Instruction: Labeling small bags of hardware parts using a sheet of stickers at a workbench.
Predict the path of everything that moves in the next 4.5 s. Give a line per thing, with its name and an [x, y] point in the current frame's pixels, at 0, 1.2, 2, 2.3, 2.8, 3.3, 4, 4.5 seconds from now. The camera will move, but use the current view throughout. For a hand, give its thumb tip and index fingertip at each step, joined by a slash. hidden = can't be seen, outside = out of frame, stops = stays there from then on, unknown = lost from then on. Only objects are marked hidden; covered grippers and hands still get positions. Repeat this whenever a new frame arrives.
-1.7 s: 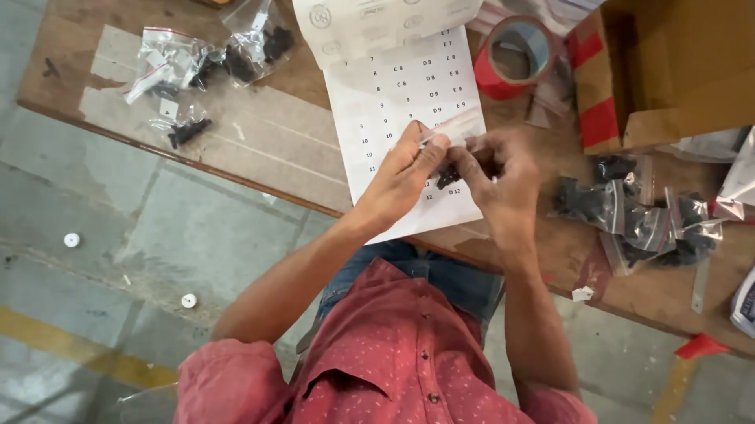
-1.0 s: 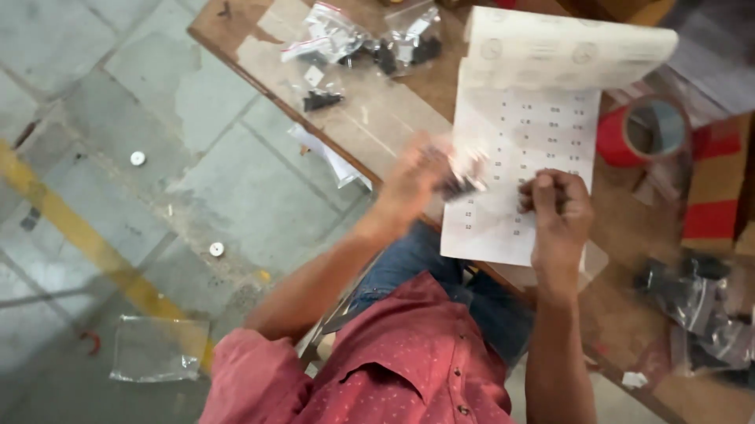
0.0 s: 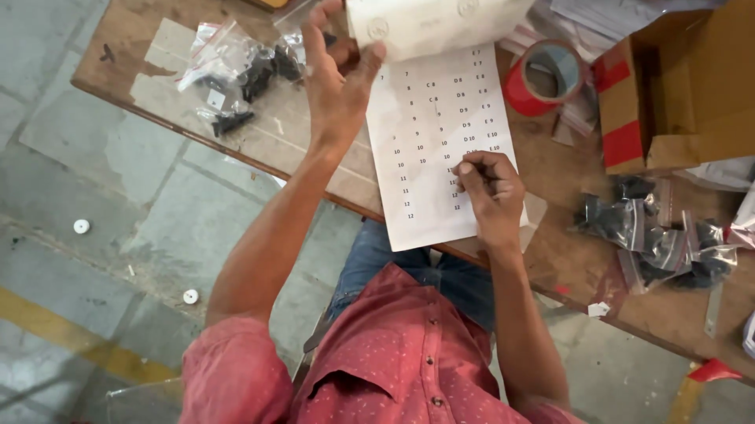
pad of white sticker sheets: [439, 130] [431, 145] [436, 149] [431, 147] [437, 147] [439, 171] [453, 172] [503, 219]
left hand: [383, 51]/[338, 6] [384, 251]/[397, 242] [346, 138]/[338, 141] [312, 96]/[305, 109] [286, 58]/[265, 39] [379, 114]/[287, 71] [362, 105]/[365, 87] [445, 266]/[437, 227]
right hand: [462, 167]/[465, 160] [467, 210]/[470, 196] [472, 220]/[479, 209] [424, 256]/[432, 220] [434, 251]/[435, 232] [425, 308]/[435, 278] [511, 233]/[516, 221] [592, 212]/[616, 195]

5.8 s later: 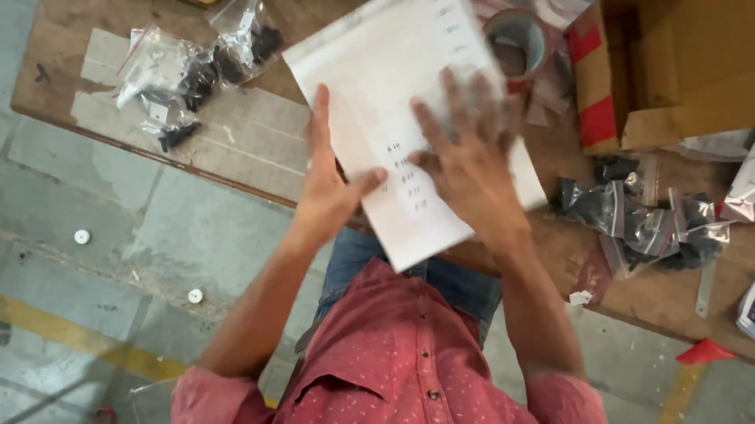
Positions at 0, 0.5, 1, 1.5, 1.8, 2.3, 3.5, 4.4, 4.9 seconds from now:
pad of white sticker sheets: [407, 124] [411, 139] [414, 123] [382, 124] [413, 124] [410, 127] [418, 106] stops
zip bag of black parts: [590, 205] [590, 205] [590, 205] [590, 205] [590, 205] [590, 205] [590, 205] [627, 188] [597, 192]
small white label sticker: hidden hidden hidden hidden [387, 133] hidden [473, 172] [624, 266] [598, 192]
left hand: [379, 169]/[324, 90] [373, 199]/[370, 148] [385, 213]/[365, 157] [371, 202]/[331, 139] [382, 158]/[349, 93] [382, 165]/[369, 105] [401, 163]/[384, 124] [618, 199]/[609, 166] [607, 175]/[603, 168]
right hand: [413, 161]/[424, 102] [426, 182]/[445, 120] [456, 109]/[464, 96] [436, 150]/[441, 131] [433, 170]/[431, 155] [386, 150]/[380, 131] [473, 178]/[481, 167] [634, 278]/[643, 262] [600, 194]/[645, 191]

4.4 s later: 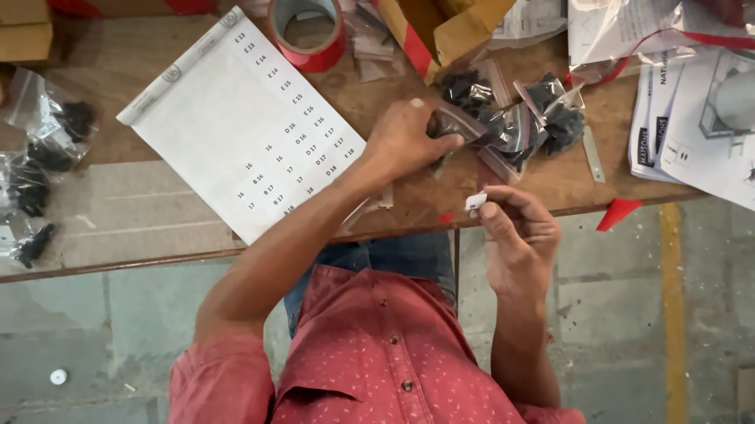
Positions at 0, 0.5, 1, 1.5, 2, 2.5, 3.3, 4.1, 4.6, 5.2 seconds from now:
pad of white sticker sheets: [248, 127] [248, 127] [248, 127] [248, 127] [248, 127] [250, 159] [250, 156] [247, 167] [243, 168] [221, 170]
zip bag of black parts: [454, 125] [425, 145] [433, 149] [424, 152] [398, 126] stops
small white label sticker: [475, 201] [433, 142] [429, 145] [425, 147] [401, 111] [398, 116] stops
small white label sticker: [257, 179] [257, 179] [257, 179] [257, 179] [257, 179] [257, 179] [257, 179] [258, 190] [306, 181] [307, 198]
left hand: [460, 136]/[441, 109] [428, 123]/[427, 117] [425, 134]/[427, 136] [408, 123]/[418, 130] [247, 181]/[220, 160] [251, 261]/[196, 237] [236, 214]/[154, 189] [217, 211]/[152, 192] [206, 219]/[158, 207] [267, 235]/[260, 219]
right hand: [489, 207]/[493, 188] [433, 143]/[469, 121] [431, 145]/[475, 124] [425, 138]/[428, 131] [393, 118]/[391, 106] [274, 210]/[269, 199] [251, 201]/[236, 185] [237, 210]/[217, 203] [278, 188]/[275, 185] [294, 207]/[289, 202]

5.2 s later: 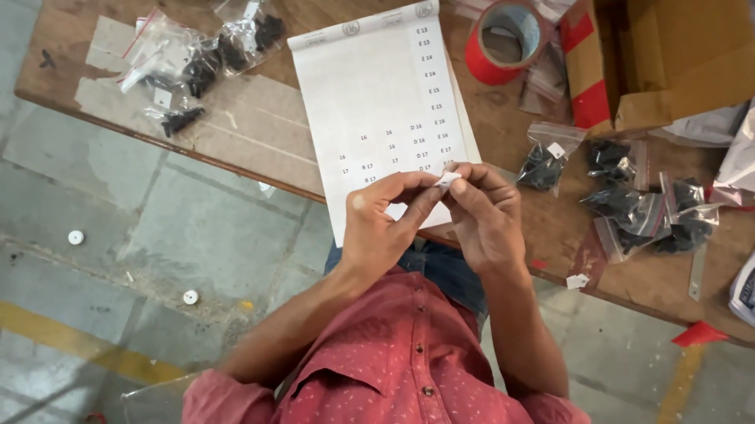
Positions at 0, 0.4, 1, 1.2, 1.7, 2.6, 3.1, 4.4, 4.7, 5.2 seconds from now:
zip bag of black parts: [626, 208] [626, 208] [626, 208] [626, 208] [626, 208] [626, 208] [626, 208] [654, 212] [623, 217] [612, 207]
small white label sticker: [447, 180] [449, 188] [452, 208] [453, 211] [459, 218] [554, 306] [609, 335] [613, 324] [591, 245] hidden
torn white sticker scrap: hidden hidden hidden hidden hidden [520, 253] hidden [593, 281] [593, 281] hidden
left hand: [440, 196]/[436, 179] [442, 202]/[442, 189] [449, 216]/[448, 201] [446, 219]/[445, 200] [448, 220]/[450, 209] [519, 255]/[526, 249] [584, 308]/[594, 300] [672, 219]/[676, 205] [643, 209]/[629, 217] [624, 204]/[607, 216]
right hand: [460, 183]/[459, 177] [467, 188]/[464, 182] [472, 209]/[466, 190] [467, 212]/[462, 200] [481, 206]/[471, 200] [577, 313]/[595, 296] [637, 346]/[645, 336] [656, 338]/[670, 328] [639, 257]/[646, 251] [615, 234]/[633, 229]

